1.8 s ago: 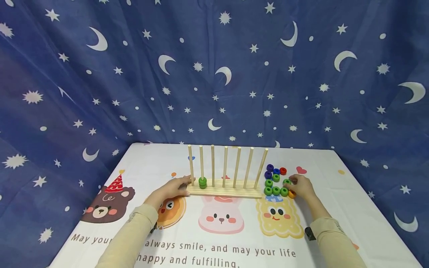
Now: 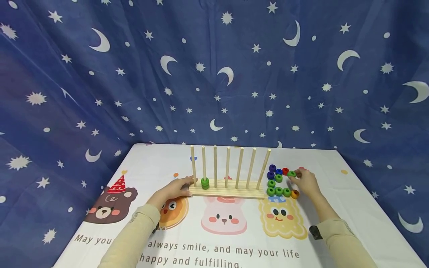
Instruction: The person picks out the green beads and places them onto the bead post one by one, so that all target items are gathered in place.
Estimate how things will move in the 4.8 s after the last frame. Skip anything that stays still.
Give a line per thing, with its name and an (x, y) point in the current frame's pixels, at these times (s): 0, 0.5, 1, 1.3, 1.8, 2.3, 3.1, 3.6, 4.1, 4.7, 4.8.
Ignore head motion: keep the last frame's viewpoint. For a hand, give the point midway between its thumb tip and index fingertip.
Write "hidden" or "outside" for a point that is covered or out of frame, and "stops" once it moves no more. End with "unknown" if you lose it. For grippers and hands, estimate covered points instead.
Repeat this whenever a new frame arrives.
green wooden bead: (292, 174) (289, 170) (284, 165) (284, 159) (282, 154) (277, 151) (260, 152) (247, 151) (234, 152) (220, 149) (218, 148)
right hand: (291, 176) (289, 171) (283, 166) (283, 160) (281, 155) (275, 151) (259, 153) (245, 152) (233, 154) (218, 150) (216, 149)

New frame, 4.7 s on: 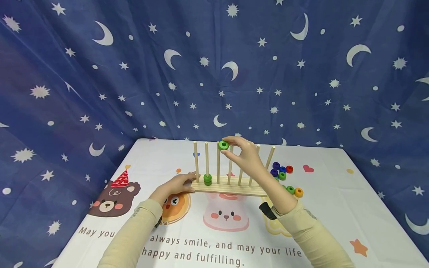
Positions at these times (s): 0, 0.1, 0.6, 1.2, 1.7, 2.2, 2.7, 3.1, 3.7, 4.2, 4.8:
green wooden bead: (223, 145) (221, 144) (212, 141) (208, 140) (206, 141) (206, 142) (207, 173) stops
right hand: (221, 146) (219, 145) (211, 143) (206, 141) (204, 142) (204, 144) (204, 144) (204, 144) (208, 143) (216, 155) (237, 163)

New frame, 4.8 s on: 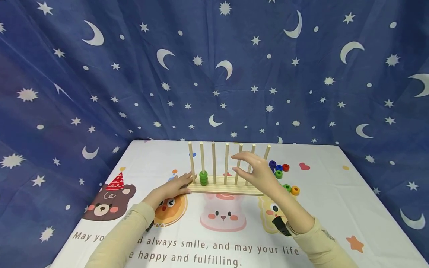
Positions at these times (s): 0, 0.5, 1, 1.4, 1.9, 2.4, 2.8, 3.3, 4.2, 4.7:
right hand: (232, 164) (261, 165) (273, 165) (283, 167) (283, 170) (278, 171) (279, 173) stops

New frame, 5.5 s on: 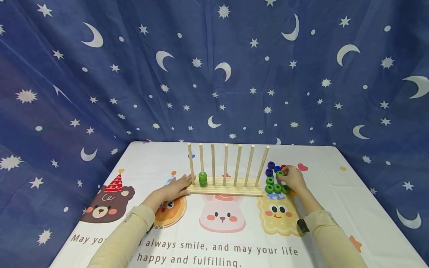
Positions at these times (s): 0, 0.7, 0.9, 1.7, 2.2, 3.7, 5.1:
green wooden bead: (280, 174) (279, 167) (278, 165) (277, 160) (277, 155) (274, 142) (237, 138)
right hand: (280, 176) (278, 167) (277, 165) (277, 160) (276, 155) (273, 142) (236, 139)

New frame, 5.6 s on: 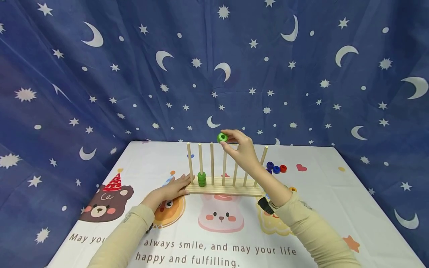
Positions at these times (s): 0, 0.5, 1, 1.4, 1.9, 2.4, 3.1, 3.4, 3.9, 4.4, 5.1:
green wooden bead: (222, 138) (211, 139) (204, 140) (201, 141) (201, 142) (202, 171) stops
right hand: (221, 138) (209, 139) (202, 140) (199, 141) (197, 143) (200, 143) (208, 143) (211, 151) (228, 161) (248, 172) (268, 178)

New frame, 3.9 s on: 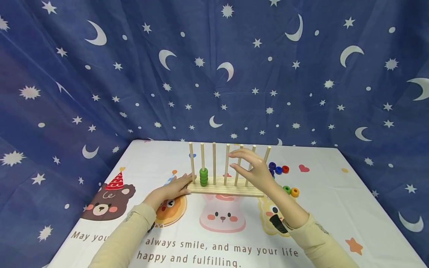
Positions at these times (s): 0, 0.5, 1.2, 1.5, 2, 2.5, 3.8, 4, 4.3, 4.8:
right hand: (230, 162) (251, 173) (270, 178) (274, 180) (281, 182) (283, 185) (284, 193) stops

